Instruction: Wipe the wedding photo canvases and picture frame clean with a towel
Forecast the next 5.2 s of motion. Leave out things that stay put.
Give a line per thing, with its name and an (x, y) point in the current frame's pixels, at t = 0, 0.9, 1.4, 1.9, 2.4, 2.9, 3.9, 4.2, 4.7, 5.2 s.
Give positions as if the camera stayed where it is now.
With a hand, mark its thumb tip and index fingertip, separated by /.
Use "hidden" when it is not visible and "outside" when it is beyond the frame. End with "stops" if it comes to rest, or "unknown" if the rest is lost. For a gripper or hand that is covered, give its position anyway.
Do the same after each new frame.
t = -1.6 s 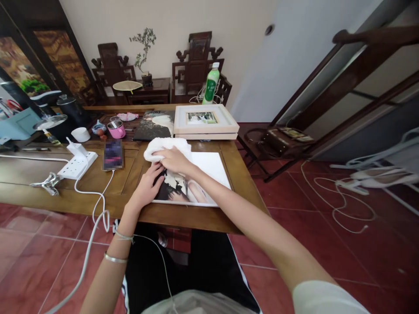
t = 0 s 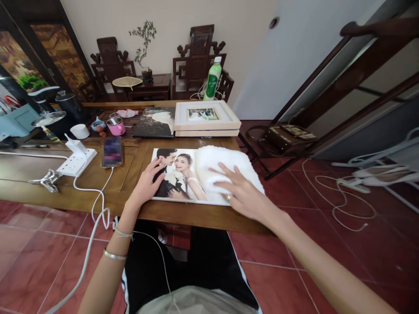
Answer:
white folded towel: (227, 171) (214, 164) (216, 174) (209, 184) (207, 154) (200, 177) (199, 194) (200, 175) (198, 171) (218, 166)
right hand: (231, 195)/(210, 189) (216, 185)/(195, 178) (219, 196)/(195, 188) (209, 210)/(187, 202) (207, 171)/(190, 163) (204, 204)/(181, 197) (210, 224)/(183, 220) (203, 197)/(183, 193) (199, 197)/(178, 188) (217, 188)/(199, 181)

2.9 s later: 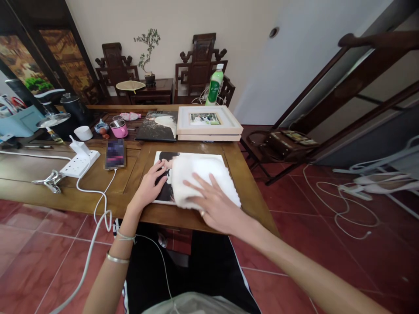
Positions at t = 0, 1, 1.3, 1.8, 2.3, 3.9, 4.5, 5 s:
white folded towel: (203, 181) (202, 198) (204, 179) (201, 175) (221, 170) hidden (227, 193) (218, 152)
right hand: (207, 208)/(184, 201) (213, 229)/(186, 223) (207, 201)/(186, 196) (202, 200)/(181, 191) (220, 192)/(202, 184) unknown

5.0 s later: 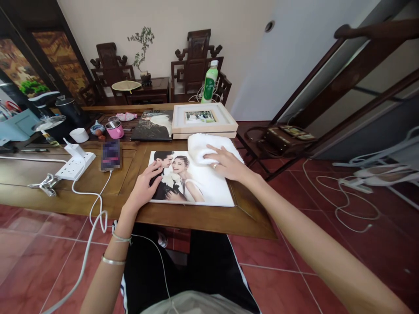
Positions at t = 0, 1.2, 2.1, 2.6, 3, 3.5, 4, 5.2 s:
white folded towel: (213, 150) (213, 155) (213, 152) (212, 200) (202, 153) (206, 195) (210, 158) (196, 204)
right hand: (216, 166)/(200, 161) (214, 172)/(198, 165) (211, 167)/(197, 160) (225, 234)/(199, 230) (200, 168)/(185, 162) (212, 224)/(187, 217) (208, 175)/(192, 167) (205, 237)/(177, 232)

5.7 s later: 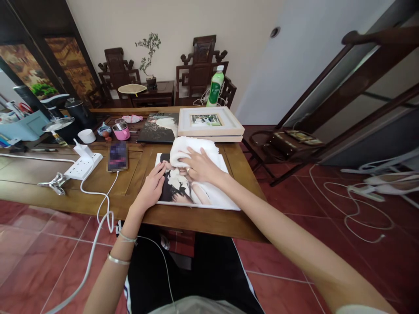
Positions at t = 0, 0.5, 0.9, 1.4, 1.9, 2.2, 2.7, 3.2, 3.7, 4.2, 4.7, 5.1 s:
white folded towel: (194, 154) (200, 207) (204, 158) (192, 200) (187, 156) (173, 153) (227, 165) (225, 175) (227, 164) (229, 188) (218, 156) (224, 206)
right hand: (190, 169)/(177, 163) (207, 240)/(180, 235) (195, 176)/(183, 167) (202, 230)/(179, 229) (181, 168)/(167, 163) (168, 163)/(156, 161) (227, 185)/(210, 180) (230, 198)/(209, 193) (226, 183)/(210, 177) (238, 216)/(217, 214) (215, 172)/(200, 167) (232, 240)/(209, 235)

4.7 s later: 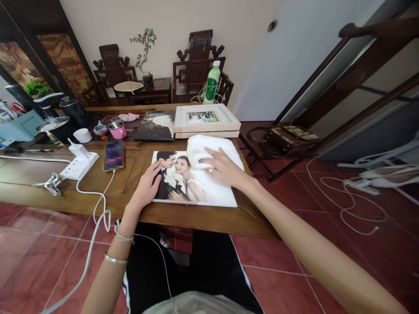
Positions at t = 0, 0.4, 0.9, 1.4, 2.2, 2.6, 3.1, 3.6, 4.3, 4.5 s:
white folded towel: (214, 154) (220, 203) (210, 150) (210, 204) (204, 172) (202, 185) (195, 159) (196, 181) (193, 187) (203, 190)
right hand: (212, 169)/(197, 164) (228, 236)/(205, 232) (207, 162)/(194, 157) (215, 236)/(189, 230) (199, 194)/(183, 186) (206, 212)/(183, 206) (192, 179)/(177, 172) (200, 208)/(178, 201) (199, 214)/(177, 209) (214, 217)/(191, 216)

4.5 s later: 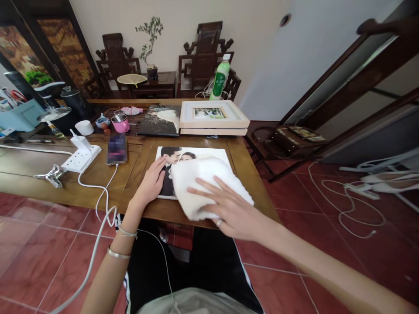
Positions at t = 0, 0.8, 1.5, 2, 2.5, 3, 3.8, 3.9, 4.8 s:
white folded towel: (209, 188) (192, 186) (173, 148) (214, 148) (228, 196) (222, 147) (226, 173) (223, 152) (225, 175)
right hand: (219, 215)/(195, 214) (198, 216)/(175, 214) (168, 161)/(154, 156) (212, 157)/(199, 155) (237, 225)/(214, 225) (221, 158)/(208, 154) (228, 192)/(211, 190) (220, 165)/(207, 162) (228, 197)/(209, 195)

